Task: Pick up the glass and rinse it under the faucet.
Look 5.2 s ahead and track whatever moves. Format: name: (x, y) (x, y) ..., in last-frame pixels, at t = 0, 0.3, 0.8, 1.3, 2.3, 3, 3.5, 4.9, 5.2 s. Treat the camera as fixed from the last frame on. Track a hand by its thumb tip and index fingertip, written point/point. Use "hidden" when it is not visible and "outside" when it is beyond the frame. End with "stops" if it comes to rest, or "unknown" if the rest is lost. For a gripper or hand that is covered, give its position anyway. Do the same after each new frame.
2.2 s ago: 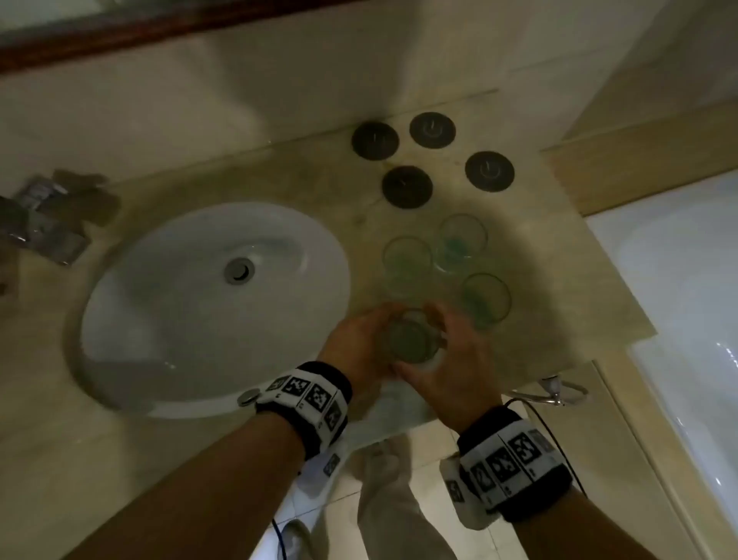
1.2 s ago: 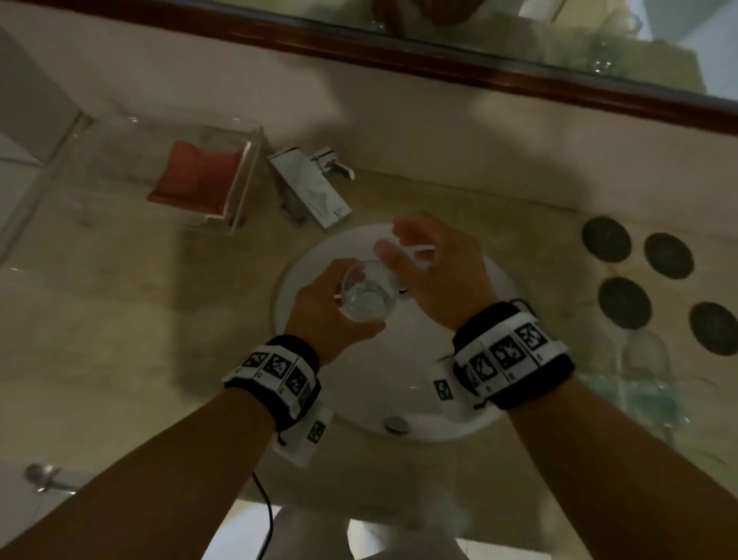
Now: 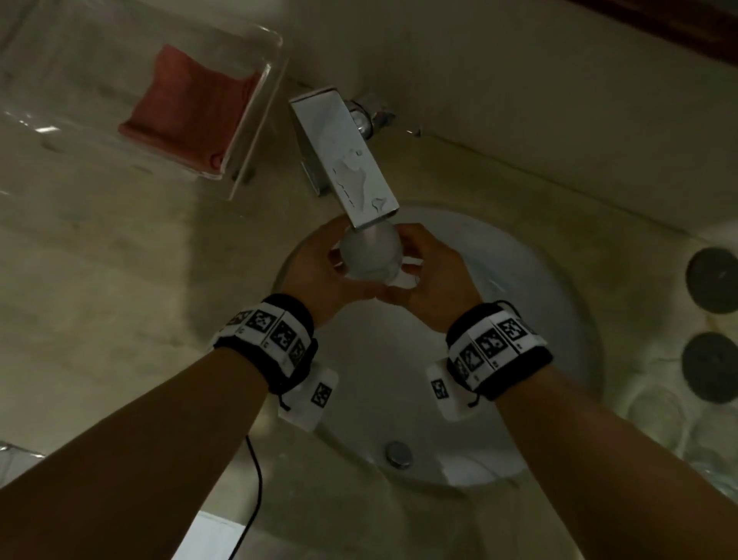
clear drinking glass: (371, 252) (378, 281) (371, 271) (367, 262) (375, 259) (377, 307) (461, 350) outside outside
chrome faucet lever: (398, 125) (398, 125) (398, 125) (398, 125) (398, 125) (404, 128) (399, 140) stops
left hand: (386, 284)/(359, 230) (378, 258)/(373, 274) (368, 256)/(365, 258) (371, 252)/(362, 245) (390, 280)/(374, 231) (384, 271)/(371, 302) (482, 362)/(474, 310) (661, 530)/(713, 463) (670, 537)/(711, 463)
right hand: (369, 293)/(387, 235) (369, 274)/(382, 278) (360, 267)/(382, 258) (359, 259)/(367, 254) (390, 274)/(388, 242) (416, 164)/(429, 126) (480, 312)/(502, 292) outside outside

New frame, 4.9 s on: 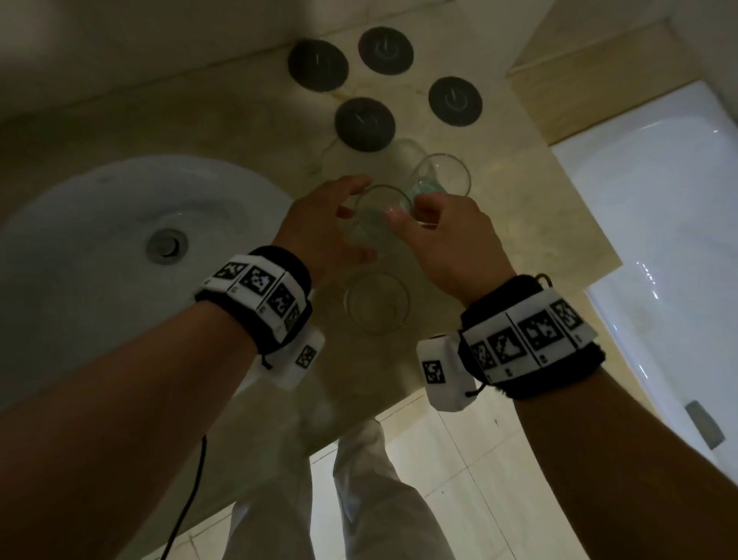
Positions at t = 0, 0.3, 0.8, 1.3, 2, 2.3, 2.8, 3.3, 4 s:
clear drinking glass: (382, 212) (366, 211) (102, 234) outside outside (7, 267) (74, 298) (33, 280) outside
left hand: (380, 255)/(369, 180) (375, 252)/(361, 181) (119, 262)/(71, 213) (2, 293)/outside (9, 289)/outside (12, 283)/outside outside/(52, 295) outside outside
right hand: (384, 202)/(407, 203) (370, 195)/(396, 186) outside outside outside (5, 304)/(9, 250) (8, 271)/(69, 289) (9, 269)/(34, 251) (10, 252)/(9, 246)

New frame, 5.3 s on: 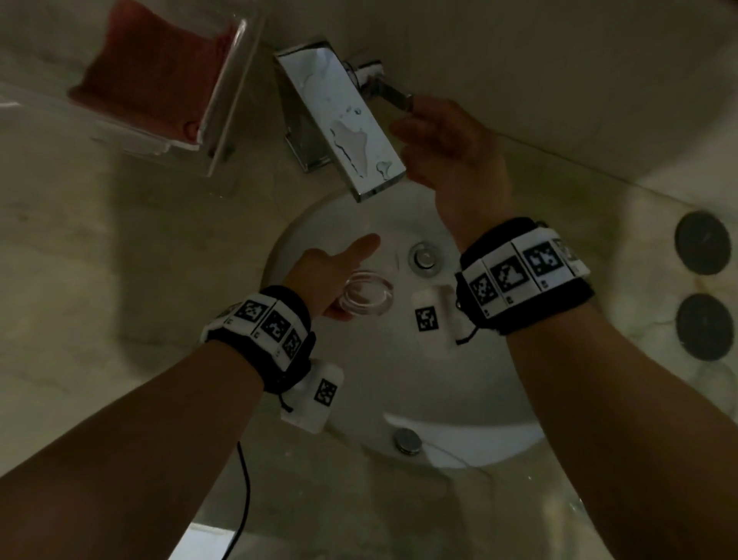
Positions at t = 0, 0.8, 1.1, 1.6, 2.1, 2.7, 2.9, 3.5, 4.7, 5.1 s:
clear drinking glass: (369, 284) (591, 339) (658, 396) (652, 402) (668, 411) stops
clear drinking glass: (711, 446) (711, 446) (711, 446) (721, 444) outside (520, 290) (399, 276) (368, 237) (374, 289) (365, 240)
left hand: (374, 234)/(363, 274) (632, 407)/(629, 319) (693, 465)/(717, 386) (682, 463)/(713, 396) outside (552, 368)/(551, 267) (436, 325)/(411, 254) (401, 270)/(360, 209) (372, 239)/(358, 285) (370, 219)/(370, 216)
right hand: (403, 154)/(408, 110) (653, 379)/(682, 355) outside outside outside (576, 291)/(610, 234) (483, 183)/(471, 162) (415, 102)/(399, 85) (375, 249)/(393, 294) (369, 222)/(379, 216)

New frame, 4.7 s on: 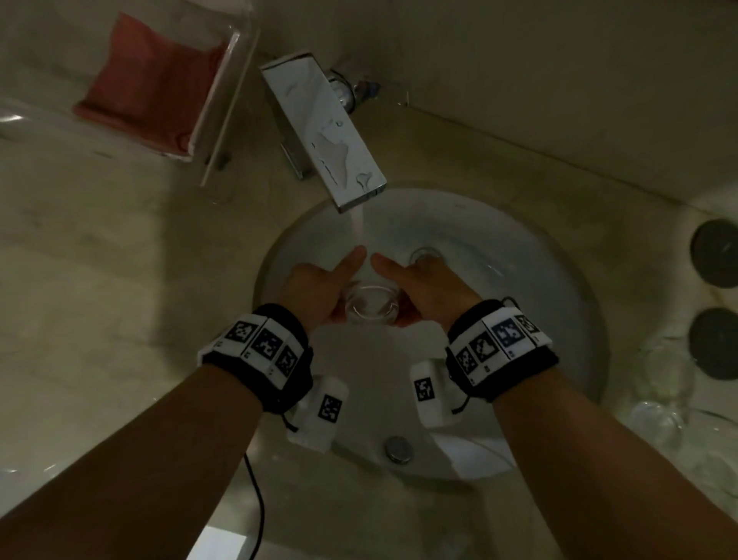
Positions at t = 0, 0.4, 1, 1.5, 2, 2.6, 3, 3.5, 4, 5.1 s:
clear drinking glass: (371, 294) (361, 246) (368, 251) (360, 233) (356, 230) (391, 285) (567, 308) outside (676, 429) (723, 468)
clear drinking glass: (715, 478) (715, 478) (715, 478) (715, 478) (715, 478) (715, 478) (715, 478) (715, 478) outside (713, 379)
left hand: (364, 247)/(352, 291) (361, 227)/(363, 223) (368, 221)/(373, 219) (385, 256)/(359, 203) (377, 254)/(354, 209) (408, 256)/(387, 262) (637, 417)/(659, 305) outside outside (712, 483)/outside
right hand: (368, 256)/(385, 301) (356, 231)/(374, 223) (388, 226)/(376, 231) (397, 216)/(388, 196) (404, 140)/(408, 89) (403, 224)/(417, 208) (640, 383)/(704, 328) outside outside outside

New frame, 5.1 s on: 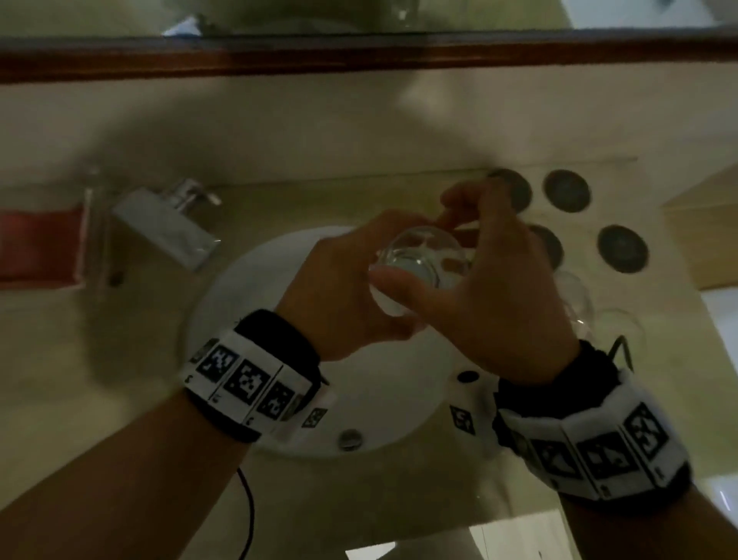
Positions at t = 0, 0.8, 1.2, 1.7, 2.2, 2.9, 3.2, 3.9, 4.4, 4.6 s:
clear drinking glass: (417, 268) (255, 303) (253, 296) (262, 289) (266, 307) (262, 293) (250, 291) (263, 327) (266, 327) (292, 323)
left hand: (430, 324)/(428, 232) (268, 320)/(231, 287) (258, 286)/(238, 276) (259, 301)/(243, 281) (250, 284)/(250, 296) (250, 287)/(238, 262) (256, 284)/(240, 262) (231, 273)/(248, 307) (240, 277)/(259, 313) (291, 290)/(287, 299)
right hand: (374, 266)/(438, 201) (206, 202)/(203, 202) (270, 321)/(251, 274) (252, 313)/(262, 278) (257, 310)/(264, 289) (253, 302)/(261, 268) (244, 323)/(246, 267) (235, 226)/(217, 195) (253, 267)/(259, 252) (284, 306)/(304, 287)

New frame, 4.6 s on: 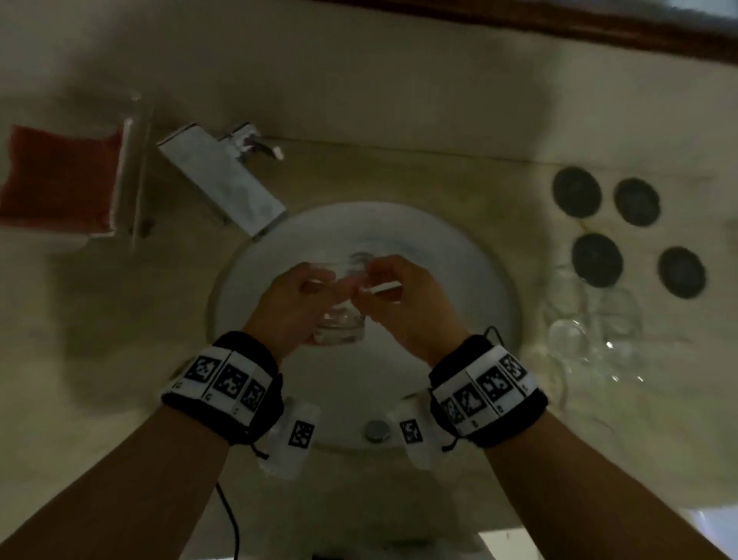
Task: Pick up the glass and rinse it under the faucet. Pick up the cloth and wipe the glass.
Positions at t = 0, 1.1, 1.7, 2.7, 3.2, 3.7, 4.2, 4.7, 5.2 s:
clear drinking glass: (339, 305) (508, 505) hidden hidden hidden hidden (476, 504) (413, 377) (385, 315)
red cloth: (61, 181) (61, 181) (61, 181) (63, 172) (38, 258) (401, 456) (410, 451) (362, 349) (366, 303)
left hand: (357, 274)/(343, 281) (515, 553)/(520, 465) (313, 430)/(309, 368) (40, 170)/(37, 186) (4, 243)/(22, 227) (371, 448)/(384, 438) (385, 446)/(413, 422) (346, 323)/(376, 314) (387, 282)/(398, 273)
right hand: (347, 291)/(365, 271) (491, 545)/(537, 494) (319, 485)/(361, 414) (49, 212)/(66, 190) (103, 295)/(138, 267) (444, 512)/(476, 458) (449, 518)/(475, 461) (384, 387)/(429, 327) (352, 336)/(393, 272)

